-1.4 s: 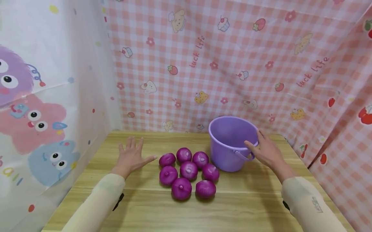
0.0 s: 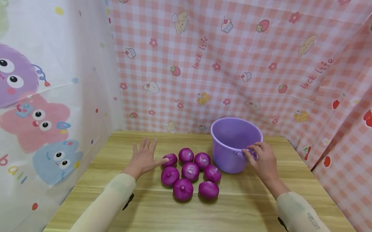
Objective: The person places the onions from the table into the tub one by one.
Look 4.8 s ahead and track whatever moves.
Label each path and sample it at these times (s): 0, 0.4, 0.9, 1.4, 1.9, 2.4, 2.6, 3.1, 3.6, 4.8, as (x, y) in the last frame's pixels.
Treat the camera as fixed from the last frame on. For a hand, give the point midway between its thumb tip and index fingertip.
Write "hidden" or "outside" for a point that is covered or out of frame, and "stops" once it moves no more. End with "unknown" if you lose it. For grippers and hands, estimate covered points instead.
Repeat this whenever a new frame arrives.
purple onion: (170, 160) (170, 160) (170, 160) (170, 160) (170, 160) (170, 160) (169, 160) (166, 154) (168, 148) (179, 133)
left hand: (162, 147) (164, 148) (165, 149) (165, 151) (166, 155) (169, 159) (169, 158) (166, 151) (168, 145) (180, 129)

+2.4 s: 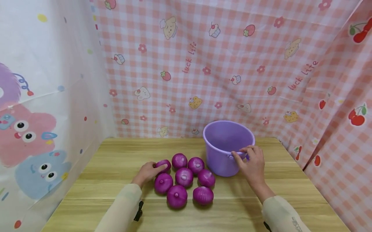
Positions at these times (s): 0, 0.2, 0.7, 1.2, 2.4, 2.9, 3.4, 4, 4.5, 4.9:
purple onion: (163, 166) (162, 166) (159, 160) (160, 153) (171, 138) (182, 132) (196, 129) (212, 128) (218, 131) (221, 134)
left hand: (162, 164) (162, 164) (158, 156) (161, 150) (172, 134) (182, 130) (196, 127) (210, 127) (217, 129) (220, 133)

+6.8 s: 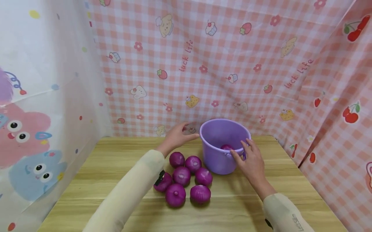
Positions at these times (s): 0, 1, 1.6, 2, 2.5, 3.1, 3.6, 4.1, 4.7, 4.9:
left hand: (194, 128) (170, 142) (160, 157) (158, 164) (158, 172) (162, 176) (162, 178) (162, 177) (161, 175) (161, 174)

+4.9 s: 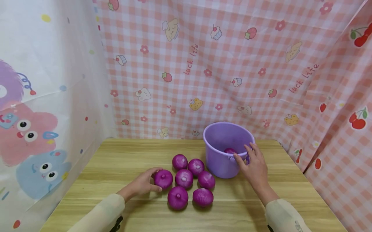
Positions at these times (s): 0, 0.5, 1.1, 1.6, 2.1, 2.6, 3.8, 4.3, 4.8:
purple onion: (163, 179) (166, 173) (179, 164) (187, 158) (193, 154) (198, 149) (217, 134) (227, 132) (225, 151)
left hand: (163, 176) (166, 170) (179, 161) (187, 155) (192, 151) (196, 146) (215, 131) (224, 130) (224, 130)

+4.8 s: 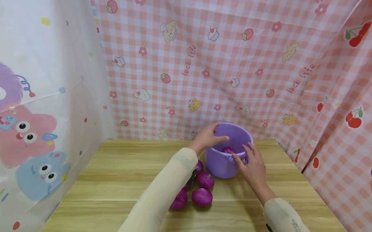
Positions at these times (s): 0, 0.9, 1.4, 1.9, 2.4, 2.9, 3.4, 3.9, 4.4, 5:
left hand: (222, 130) (208, 128) (195, 130) (184, 136) (176, 143) (173, 152) (176, 156) stops

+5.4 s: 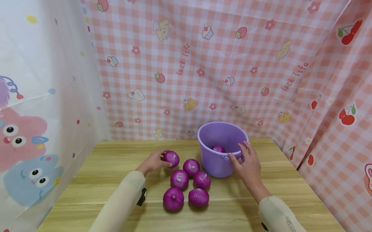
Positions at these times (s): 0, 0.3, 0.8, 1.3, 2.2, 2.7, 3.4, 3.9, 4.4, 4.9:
purple onion: (171, 159) (170, 155) (171, 150) (173, 146) (182, 135) (190, 131) (203, 129) (211, 129) (219, 149) (219, 149)
left hand: (171, 155) (170, 151) (170, 147) (173, 143) (181, 133) (188, 128) (201, 125) (209, 126) (210, 128) (202, 125)

